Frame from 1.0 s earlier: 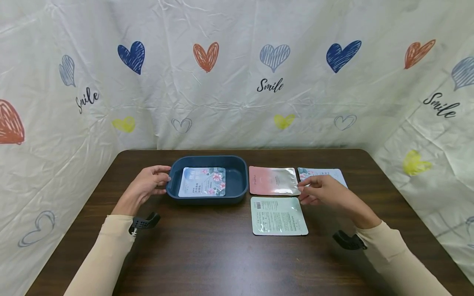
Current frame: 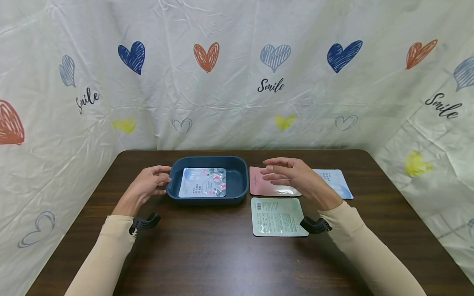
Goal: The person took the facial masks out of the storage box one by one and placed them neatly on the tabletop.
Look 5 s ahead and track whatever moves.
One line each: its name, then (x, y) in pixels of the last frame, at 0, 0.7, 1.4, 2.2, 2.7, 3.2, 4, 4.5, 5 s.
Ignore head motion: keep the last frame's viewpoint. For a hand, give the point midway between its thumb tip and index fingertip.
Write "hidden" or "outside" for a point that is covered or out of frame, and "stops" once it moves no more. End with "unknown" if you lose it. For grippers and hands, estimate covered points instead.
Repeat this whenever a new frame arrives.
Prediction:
right hand: (273, 167) (257, 161) (246, 161) (231, 163) (225, 166) (219, 168) (218, 171) (223, 166) (217, 173)

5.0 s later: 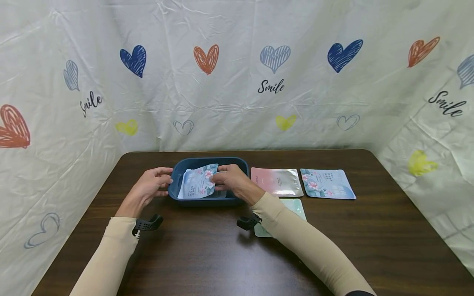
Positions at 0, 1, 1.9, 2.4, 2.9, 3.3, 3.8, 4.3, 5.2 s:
blue floral facial mask packet: (199, 182) (203, 178) (218, 174) (228, 175) (242, 176) (252, 177) (267, 180) (285, 182) (312, 192)
right hand: (218, 174) (222, 170) (239, 167) (250, 167) (264, 169) (274, 172) (290, 174) (308, 178) (337, 186)

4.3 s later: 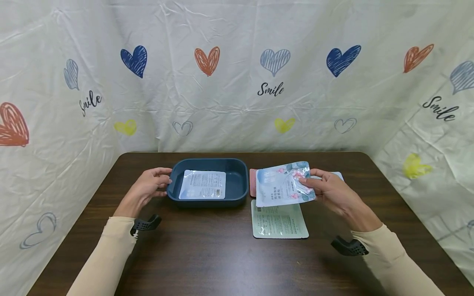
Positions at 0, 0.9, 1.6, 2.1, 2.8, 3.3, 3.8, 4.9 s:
blue floral facial mask packet: (284, 183) (311, 193) (327, 200) (337, 212) (336, 220) stops
right hand: (307, 179) (335, 188) (353, 195) (363, 204) (364, 215) (353, 201) (315, 182) (267, 167)

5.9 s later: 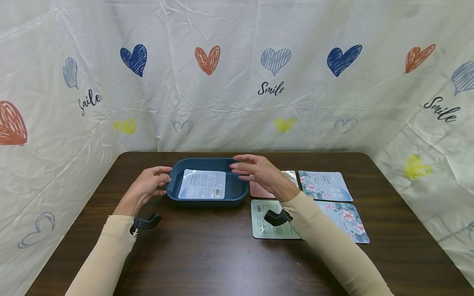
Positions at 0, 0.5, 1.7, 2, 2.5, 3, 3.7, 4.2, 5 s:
light blue facial mask packet with text and barcode: (202, 184) (202, 184) (202, 184) (199, 183) (199, 183) (198, 183) (206, 178) (214, 174) (234, 178)
right hand: (241, 163) (233, 163) (220, 171) (222, 168) (222, 170) (216, 179) (225, 175) (235, 171) (256, 174)

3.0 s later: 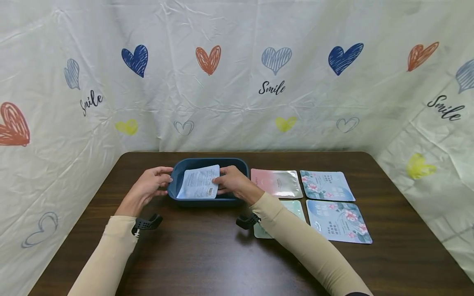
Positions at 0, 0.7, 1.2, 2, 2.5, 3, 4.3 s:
light blue facial mask packet with text and barcode: (199, 183) (207, 178) (215, 174) (235, 178) (244, 184) (255, 192) (276, 229)
right hand: (217, 179) (226, 175) (236, 170) (257, 174) (268, 179) (278, 187) (299, 223)

